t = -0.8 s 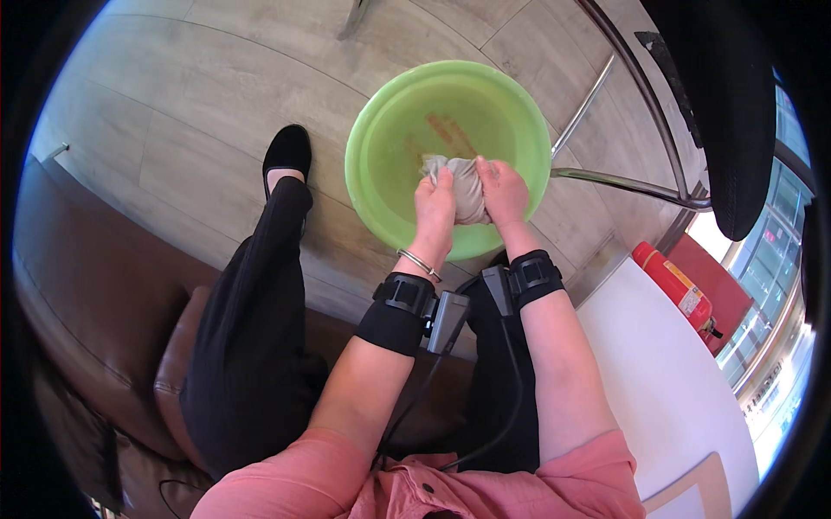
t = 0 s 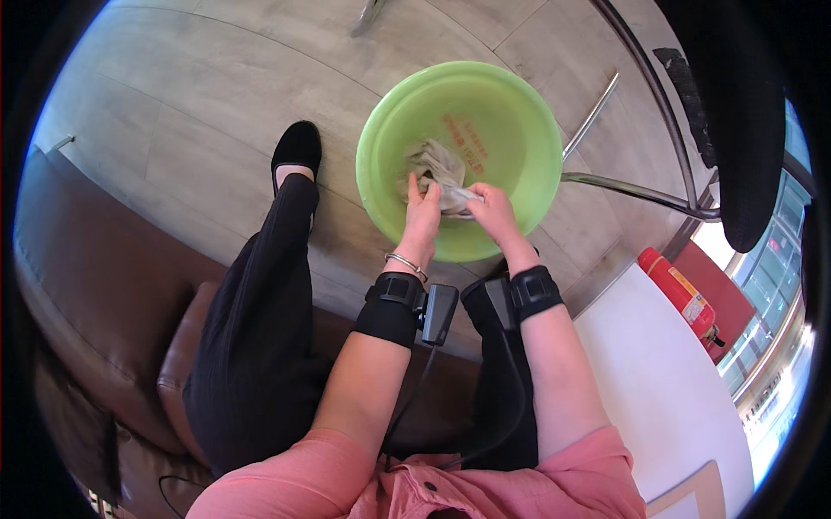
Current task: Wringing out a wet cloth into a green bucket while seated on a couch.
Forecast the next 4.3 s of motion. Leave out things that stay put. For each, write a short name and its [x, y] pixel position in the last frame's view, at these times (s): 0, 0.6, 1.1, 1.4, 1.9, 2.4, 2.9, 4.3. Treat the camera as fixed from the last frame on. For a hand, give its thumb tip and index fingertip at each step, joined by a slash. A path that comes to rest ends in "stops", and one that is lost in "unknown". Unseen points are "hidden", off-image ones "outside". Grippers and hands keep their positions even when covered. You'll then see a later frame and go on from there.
wet grey cloth: [443, 179] [471, 198] [481, 186] [465, 173] [448, 165] [462, 190] [477, 198] [540, 224]
left hand: [442, 180]/[420, 171] [460, 173]/[469, 178] [459, 174]/[459, 177] [440, 200]/[424, 177] [450, 189]/[429, 171] [453, 172]/[458, 167] [445, 178]/[455, 178] [539, 244]/[547, 198]
right hand: [471, 200]/[472, 190] [466, 195]/[467, 211] [519, 167]/[517, 180] [507, 183]/[512, 168] [468, 188]/[479, 175] [457, 201]/[465, 213] [508, 185]/[508, 195] [575, 209]/[552, 218]

